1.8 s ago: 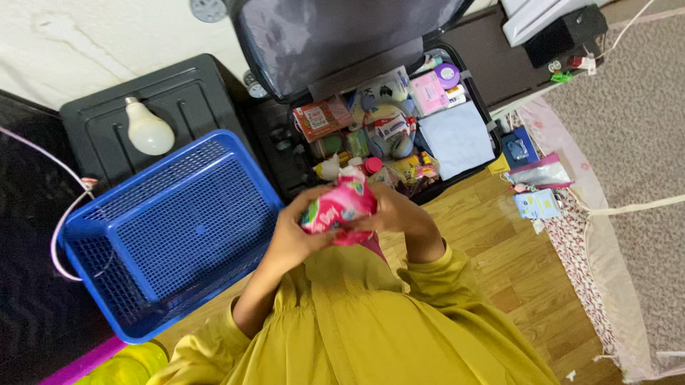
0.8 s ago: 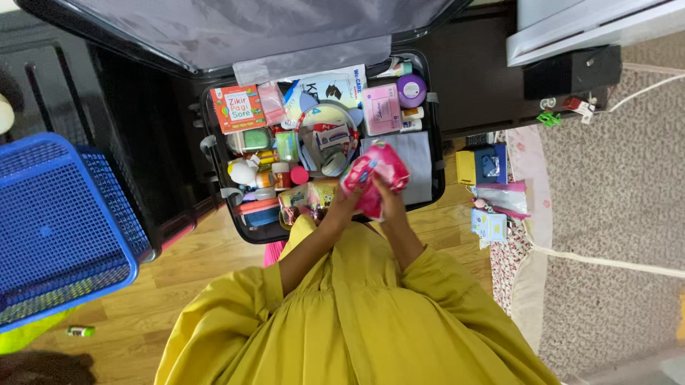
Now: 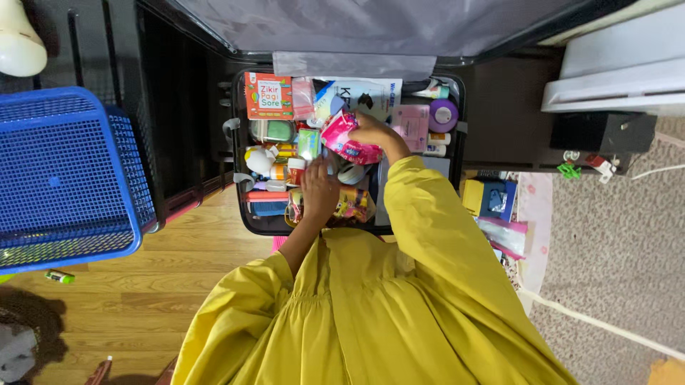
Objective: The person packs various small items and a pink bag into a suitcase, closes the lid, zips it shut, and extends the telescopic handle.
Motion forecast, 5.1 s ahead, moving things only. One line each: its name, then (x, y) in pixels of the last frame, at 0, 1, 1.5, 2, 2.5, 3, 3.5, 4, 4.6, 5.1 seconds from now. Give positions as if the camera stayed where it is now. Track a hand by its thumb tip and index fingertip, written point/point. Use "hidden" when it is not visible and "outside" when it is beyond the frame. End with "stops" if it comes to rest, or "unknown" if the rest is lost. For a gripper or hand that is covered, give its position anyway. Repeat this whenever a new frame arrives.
left hand: (332, 178)/(323, 157) (345, 164)/(337, 143) (344, 166)/(338, 145) (291, 181)/(263, 155) (306, 225)/(284, 194) (261, 236)/(276, 207) (171, 227)/(212, 186) (187, 227)/(221, 178) (189, 197)/(222, 160) (216, 163)/(237, 172)
right hand: (352, 136)/(345, 119) (348, 157)/(355, 134) (345, 163)/(358, 137) (414, 159)/(428, 133) (356, 223)/(368, 199) (348, 245)/(340, 214) (535, 248)/(506, 206) (558, 224)/(525, 183) (539, 207)/(505, 172) (486, 192)/(469, 193)

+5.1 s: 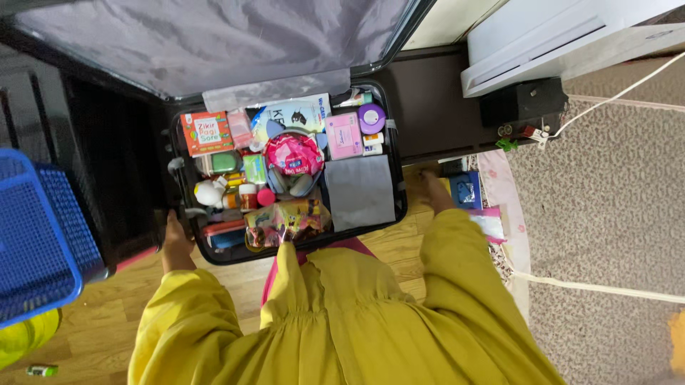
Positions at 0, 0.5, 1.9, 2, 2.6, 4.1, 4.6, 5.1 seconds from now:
gray strap with buckle half: (187, 214) (183, 216) (260, 191) (267, 195) (260, 184) (253, 136) (247, 131) (234, 145)
gray strap with buckle half: hidden (403, 181) (320, 166) (315, 169) (319, 181) (274, 129) (253, 127) (268, 147)
left hand: (169, 197)/(193, 203) (175, 194)/(183, 193) (292, 188)/(292, 175) (297, 191)/(297, 180) (303, 177)/(291, 176) (266, 141)/(263, 126) (266, 136)/(273, 142) (228, 162)/(234, 153)
right hand: (424, 166)/(413, 172) (405, 160)/(405, 159) (295, 185)/(291, 165) (298, 196)/(292, 175) (356, 189)/(352, 179) (278, 127)/(280, 122) (257, 132)/(255, 122) (275, 152)/(274, 152)

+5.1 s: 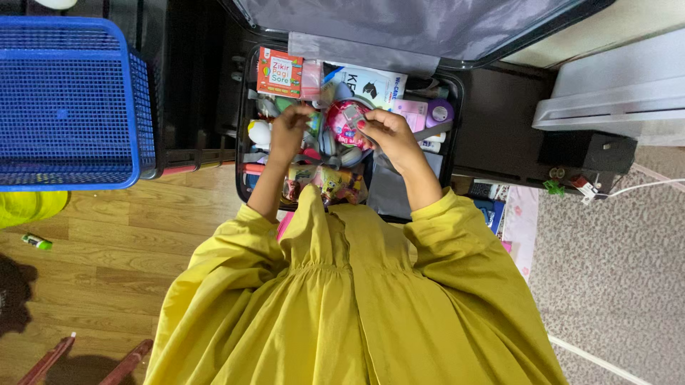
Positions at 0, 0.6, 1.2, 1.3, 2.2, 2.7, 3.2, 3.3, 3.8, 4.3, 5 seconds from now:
gray strap with buckle half: (318, 103) (290, 130) (309, 109) (311, 105) (329, 99) (338, 103) (371, 127) (374, 115) (369, 111) (367, 117) (355, 127)
gray strap with buckle half: (355, 118) (356, 129) (357, 116) (355, 114) (358, 110) (354, 107) (381, 129) (384, 117) (386, 116) (376, 119) (364, 129)
left hand: (304, 117)/(312, 110) (315, 136)/(306, 138) (294, 105)/(289, 110) (298, 103)/(296, 107) (328, 95)/(320, 91) (341, 110)/(350, 100) (366, 128)/(375, 120) (363, 120)/(368, 119) (355, 113)/(360, 119) (356, 118)/(356, 123) (349, 126)/(352, 128)
right hand: (361, 125)/(358, 125) (366, 138)/(362, 137) (367, 128)/(362, 120) (364, 125)/(359, 116) (360, 120)/(352, 112) (359, 114)/(353, 108) (387, 131)/(381, 125) (390, 124)/(384, 120) (390, 123)/(386, 125) (379, 123)/(376, 124) (371, 130)/(366, 123)

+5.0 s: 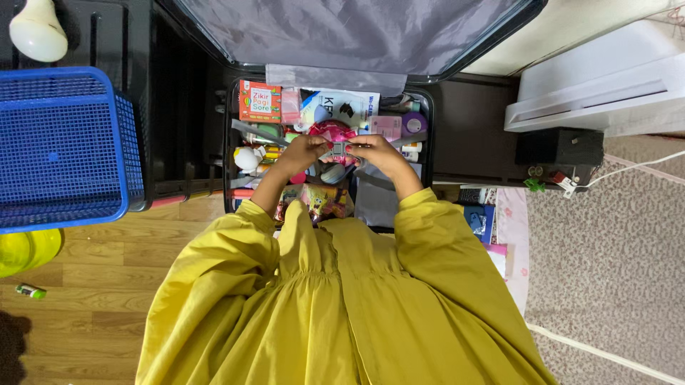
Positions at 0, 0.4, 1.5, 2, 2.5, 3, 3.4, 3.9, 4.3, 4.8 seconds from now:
gray ribbed hard-shell suitcase: (333, 109) (333, 109) (333, 109) (326, 66) (332, 74) (336, 94) (327, 98) (333, 103) (326, 111) (325, 104)
gray strap with buckle half: (333, 149) (337, 158) (293, 141) stops
left hand: (328, 148)/(331, 149) (330, 155)/(334, 156) (258, 163)/(243, 148) outside outside (111, 88)/(111, 59) (228, 206)/(248, 204) (273, 210)/(282, 210) (298, 202)/(317, 202) (274, 180)/(311, 166)
right hand: (350, 149)/(344, 143) (356, 159)/(351, 155) (392, 177)/(396, 160) outside (548, 12)/(512, 8) (543, 54)/(528, 54) (537, 60)/(511, 57) (542, 70)/(517, 52) (525, 48)/(494, 39) (515, 57)/(482, 39)

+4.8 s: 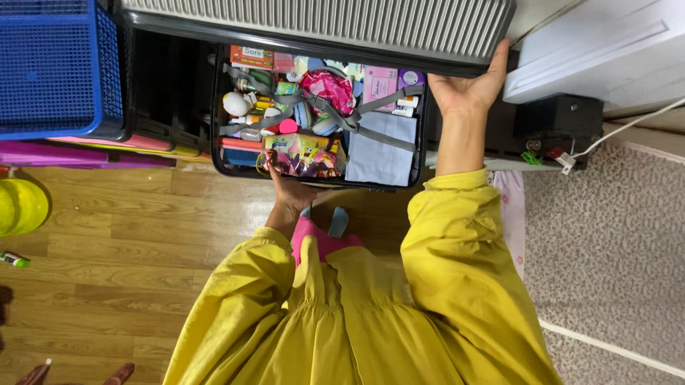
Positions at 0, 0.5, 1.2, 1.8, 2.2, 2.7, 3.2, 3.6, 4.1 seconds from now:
gray ribbed hard-shell suitcase: (321, 80) (324, 75) (321, 75) (318, 80) (338, 91) (332, 91) (331, 89) (328, 90) (333, 86)
left hand: (268, 161)/(306, 149) (269, 155)/(307, 146) (258, 148)/(299, 136) (248, 159)/(291, 161) (236, 165)/(279, 167) (215, 154)/(220, 153) (217, 124)/(210, 128) (216, 127)/(210, 120) (213, 127)/(212, 130)
right hand: (510, 41)/(479, 22) (506, 67)/(484, 58) (474, 101)/(454, 94) (446, 145)/(428, 139) (452, 170)/(438, 169) (437, 165)/(421, 156) (432, 152)/(429, 158) (430, 152)/(428, 164) (435, 154)/(423, 162)

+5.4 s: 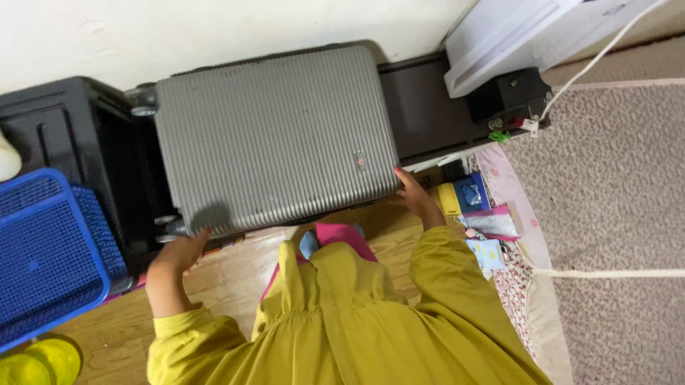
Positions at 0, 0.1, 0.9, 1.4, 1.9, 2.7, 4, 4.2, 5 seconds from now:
gray ribbed hard-shell suitcase: (276, 141) (279, 136) (272, 129) (283, 120) (286, 118) (282, 114) (282, 110) (284, 112) (285, 144)
left hand: (208, 224)/(188, 237) (232, 195)/(215, 205) (372, 80)/(349, 42) (382, 75)/(357, 37) (388, 73)/(362, 39) (387, 72)/(363, 38) (389, 73)/(366, 37) (390, 69)/(366, 34) (331, 220)/(343, 209)
right hand: (399, 170)/(401, 170) (404, 165)/(399, 167) (398, 99)/(394, 96) (350, 62)/(338, 66) (332, 65)/(328, 77) (346, 61)/(341, 68) (379, 58)/(376, 67) (383, 70)/(376, 77) (397, 75)/(392, 76)

